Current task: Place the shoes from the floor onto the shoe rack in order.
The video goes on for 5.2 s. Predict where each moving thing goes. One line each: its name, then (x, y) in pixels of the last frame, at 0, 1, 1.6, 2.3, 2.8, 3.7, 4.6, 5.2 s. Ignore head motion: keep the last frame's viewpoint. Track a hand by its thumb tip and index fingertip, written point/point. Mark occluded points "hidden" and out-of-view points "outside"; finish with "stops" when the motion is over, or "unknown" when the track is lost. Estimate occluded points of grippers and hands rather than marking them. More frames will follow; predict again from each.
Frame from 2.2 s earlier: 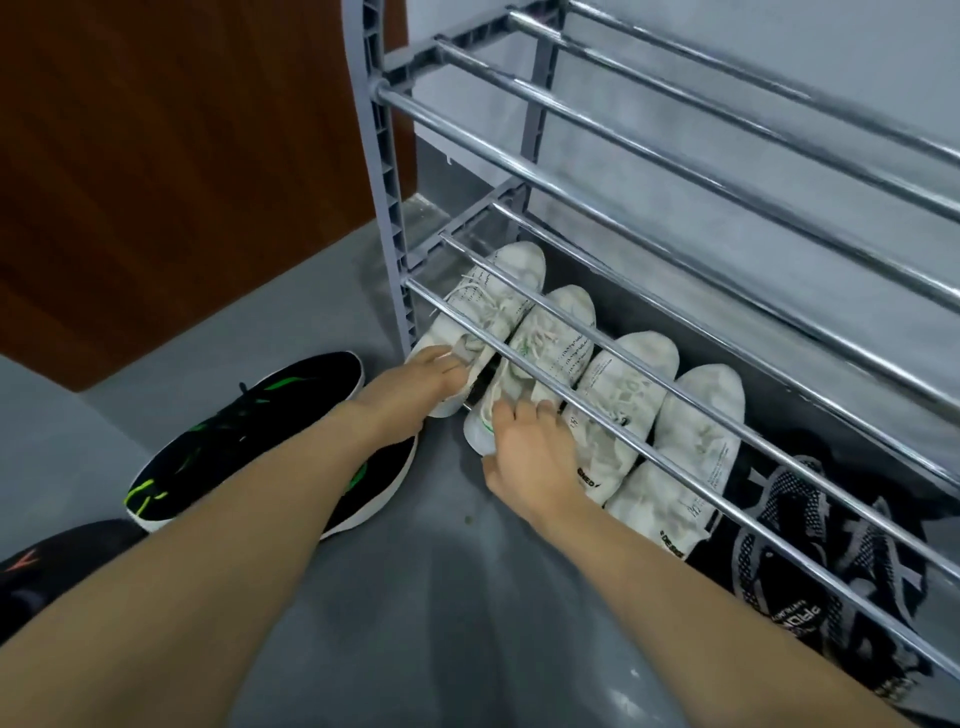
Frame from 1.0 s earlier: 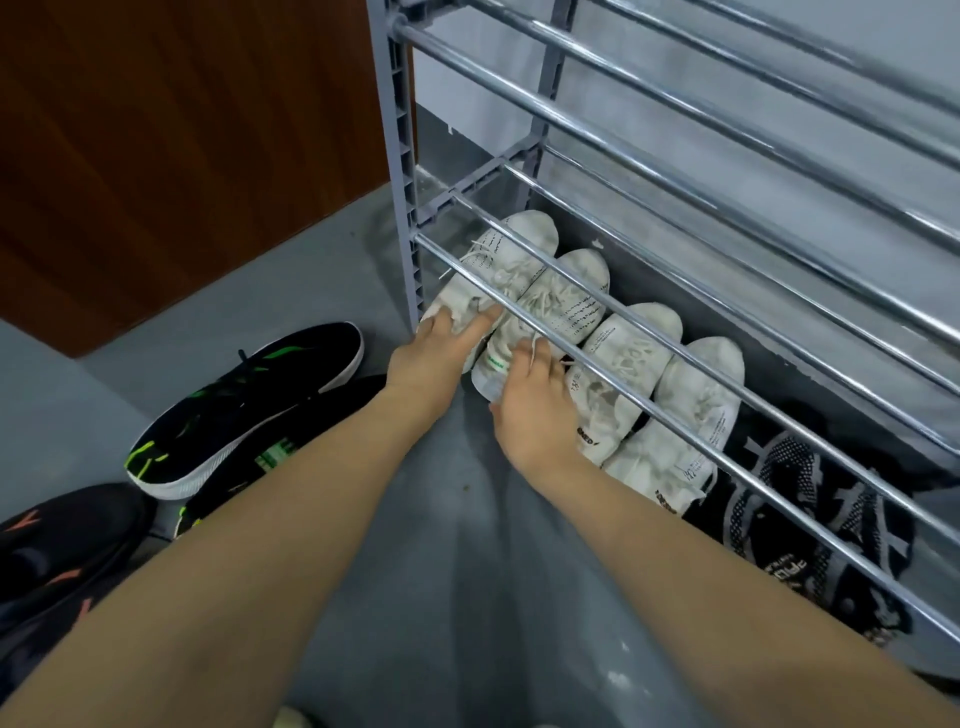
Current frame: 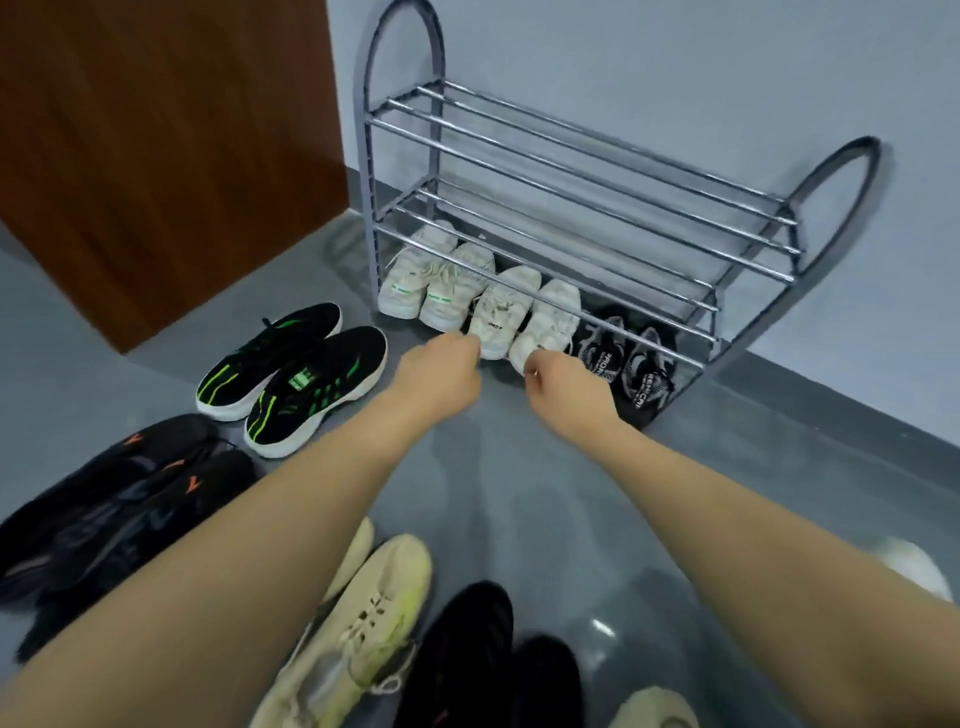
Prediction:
beige sneaker with pink and grey panels (left shoe): (654, 710) outside outside outside outside (820, 610) (686, 243) (656, 261)
beige sneaker with pink and grey panels (right shoe): hidden outside outside (744, 724) outside (852, 617) (739, 311) (705, 303)
left hand: (466, 362)/(466, 351) outside outside outside outside outside/(873, 658) (663, 336)/(699, 306) (649, 323)/(670, 298)
right hand: (534, 369)/(528, 372) outside outside outside outside outside (830, 347)/(771, 300) (735, 368)/(713, 330)

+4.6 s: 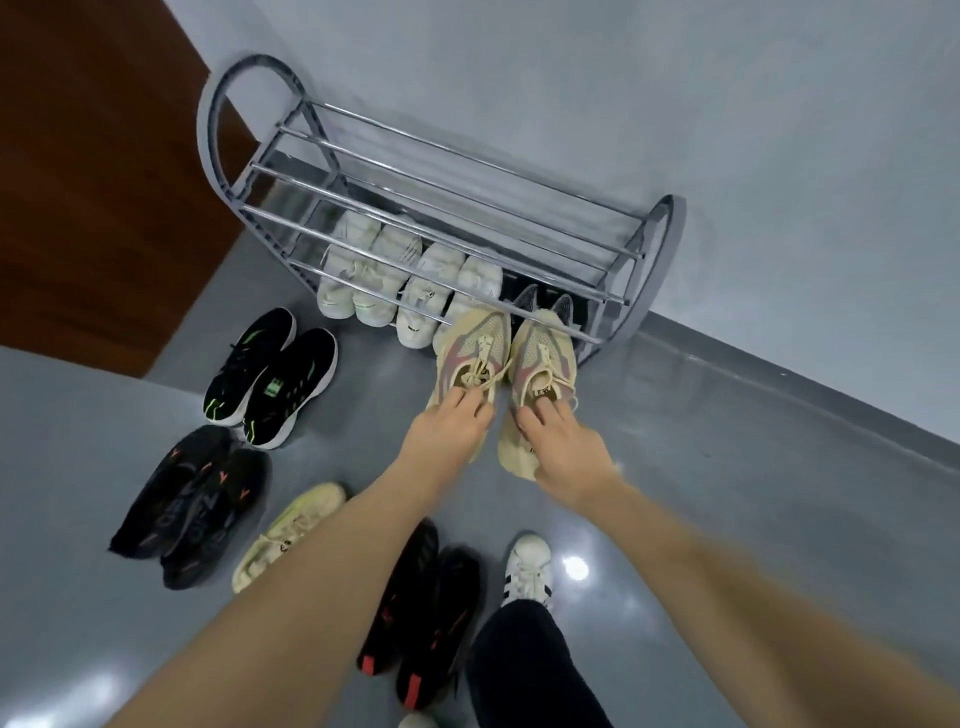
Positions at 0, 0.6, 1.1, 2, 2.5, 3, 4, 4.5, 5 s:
beige sneaker with pink and grey panels (left shoe): (468, 372) (517, 294) (523, 285) stops
beige sneaker with pink and grey panels (right shoe): (538, 383) (569, 312) stops
left hand: (424, 477)/(456, 444) (498, 366)/(519, 337) (505, 335)/(521, 324) (420, 409)/(436, 385) (318, 570)/(341, 539) outside/(350, 714) (386, 657)/(399, 641) (384, 660)/(393, 650) (383, 675)/(401, 647)
right hand: (548, 456)/(524, 414) (559, 399)/(550, 364) (555, 364)/(548, 344) (481, 438)/(487, 415) (398, 591)/(410, 558) outside (411, 696)/(411, 687) stops

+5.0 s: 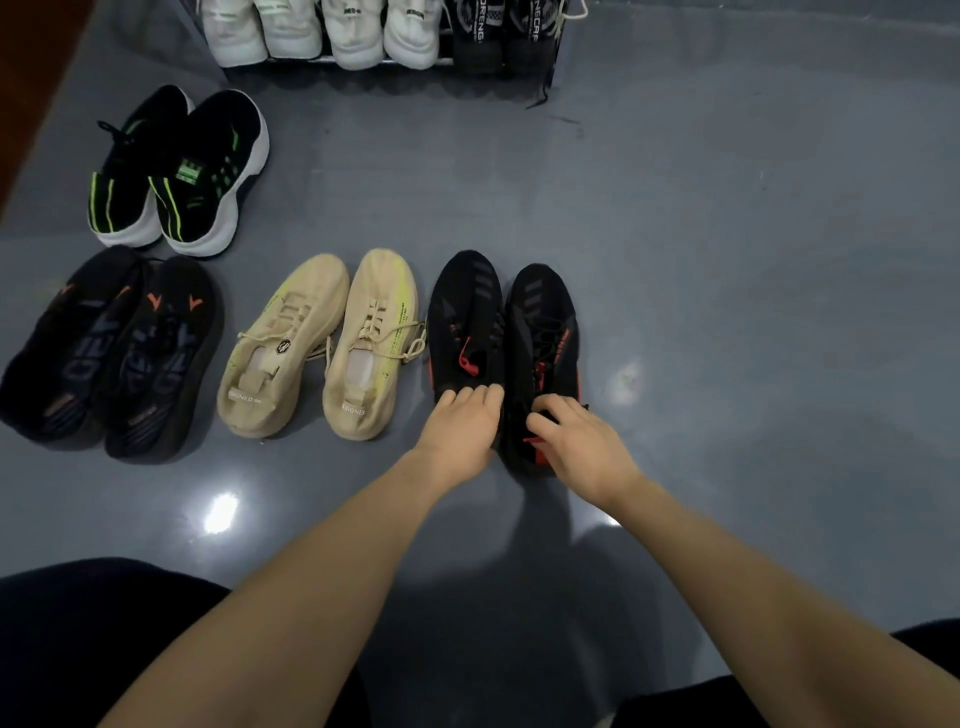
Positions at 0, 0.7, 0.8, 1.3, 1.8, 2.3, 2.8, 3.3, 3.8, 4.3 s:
black sneaker with red tabs (left shoe): (465, 339) (466, 338) (466, 339) (462, 320) (413, 220) outside outside outside outside outside
black sneaker with red tabs (right shoe): (540, 360) (542, 365) (542, 365) (541, 331) (526, 234) (428, 32) outside outside outside outside
left hand: (492, 440)/(502, 393) (495, 453)/(523, 401) (468, 448)/(527, 394) (467, 411)/(500, 370) (440, 297)/(450, 252) (261, 26)/outside outside outside outside outside
right hand: (538, 445)/(536, 432) (547, 481)/(550, 431) (558, 487)/(553, 439) (577, 431)/(550, 393) (538, 311)/(512, 270) (415, 56)/(389, 4) outside outside outside outside

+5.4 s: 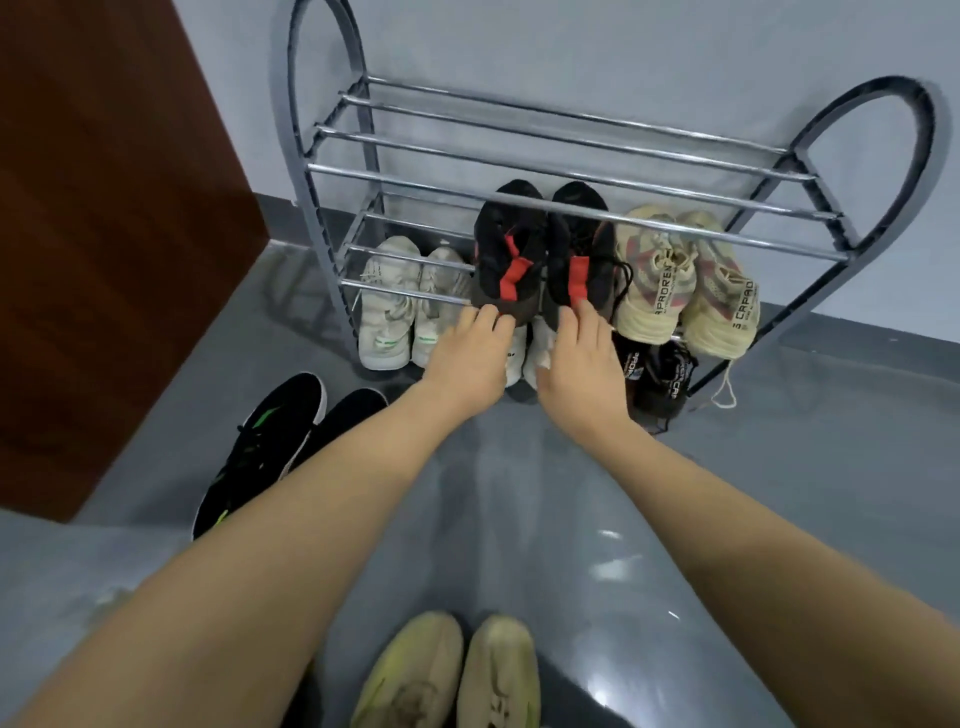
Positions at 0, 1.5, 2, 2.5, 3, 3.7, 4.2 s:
cream knit sneaker with lime stripe (left shoe): (410, 675) (391, 711) (415, 603) (418, 589) (419, 594) (402, 550) (335, 356)
cream knit sneaker with lime stripe (right shoe): (499, 675) outside (496, 626) (495, 611) (494, 618) (480, 563) (429, 382)
left hand: (496, 356)/(506, 315) outside/(418, 699) (427, 607)/(430, 585) (436, 686)/(425, 635) (428, 718)/(438, 673) (416, 654)/(426, 609) (334, 455)/(349, 420)
right hand: (552, 372)/(569, 317) outside/(480, 718) (484, 626)/(491, 607) (472, 704)/(502, 692) outside/(488, 725) (487, 685)/(474, 645) (419, 505)/(412, 466)

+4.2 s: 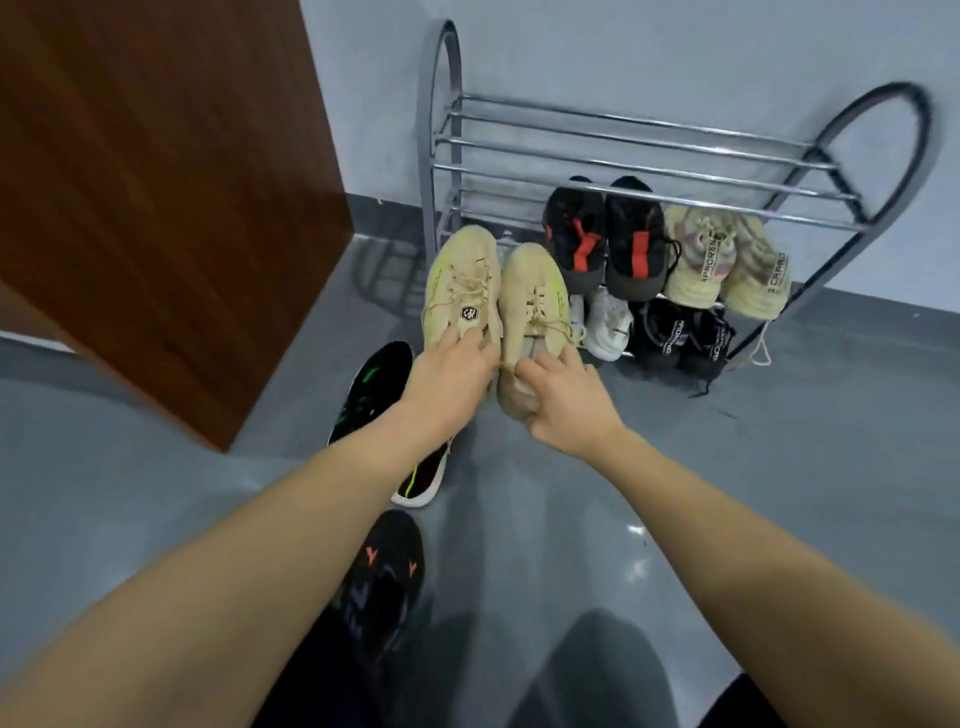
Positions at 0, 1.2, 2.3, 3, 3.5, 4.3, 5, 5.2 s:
cream knit sneaker with lime stripe (left shoe): (461, 305) (463, 218) stops
cream knit sneaker with lime stripe (right shoe): (533, 323) (519, 222) stops
black sneaker with green stripes (right shoe): (423, 474) (423, 474) (423, 474) (423, 474) (426, 426) (433, 423) (453, 421) (455, 421)
left hand: (476, 369)/(484, 345) (470, 256)/(485, 235) (465, 255)/(487, 211) (389, 360)/(396, 339) (354, 450)/(364, 431) (359, 441)/(372, 429) (385, 465)/(388, 445) (397, 470)/(401, 436)
right hand: (535, 407)/(528, 380) (513, 285)/(512, 254) (509, 270)/(507, 236) (424, 367)/(438, 366) (410, 462)/(405, 451) (432, 457)/(423, 446) (449, 511)/(450, 461) (472, 524)/(467, 479)

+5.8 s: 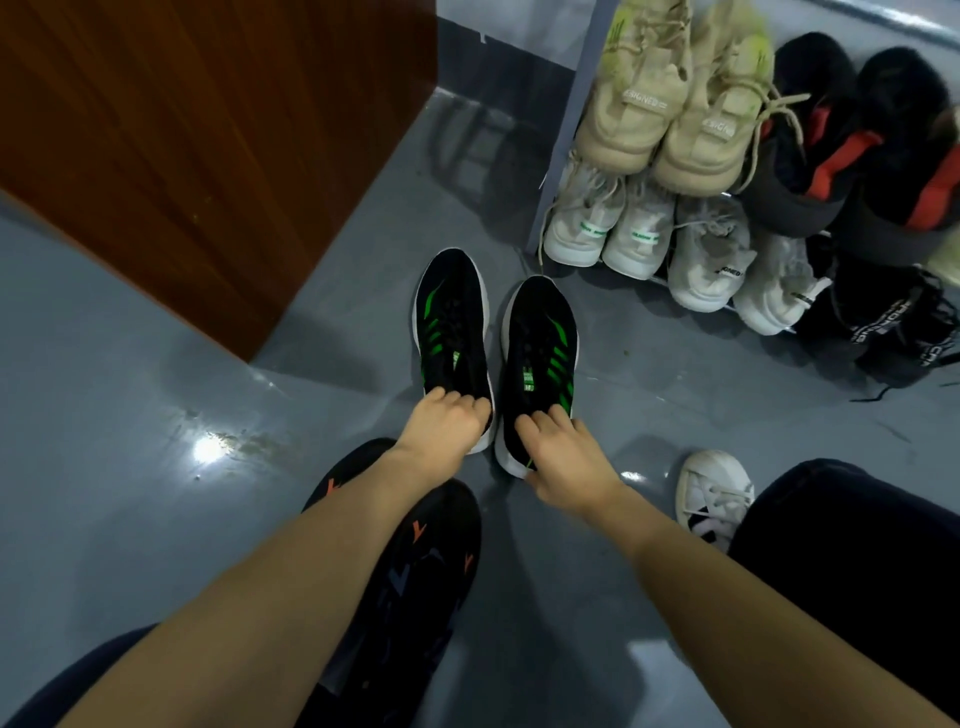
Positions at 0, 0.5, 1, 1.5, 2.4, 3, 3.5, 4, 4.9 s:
black sneaker with green stripes (left shoe): (451, 342) (409, 295) (407, 180) hidden hidden outside outside outside outside
black sneaker with green stripes (right shoe): (535, 371) (531, 314) (527, 238) outside outside outside outside outside outside
left hand: (430, 489)/(457, 447) (461, 391)/(479, 348) (469, 300)/(485, 244) unknown
right hand: (547, 483)/(533, 448) (554, 413)/(532, 381) (634, 354)/(586, 299) unknown

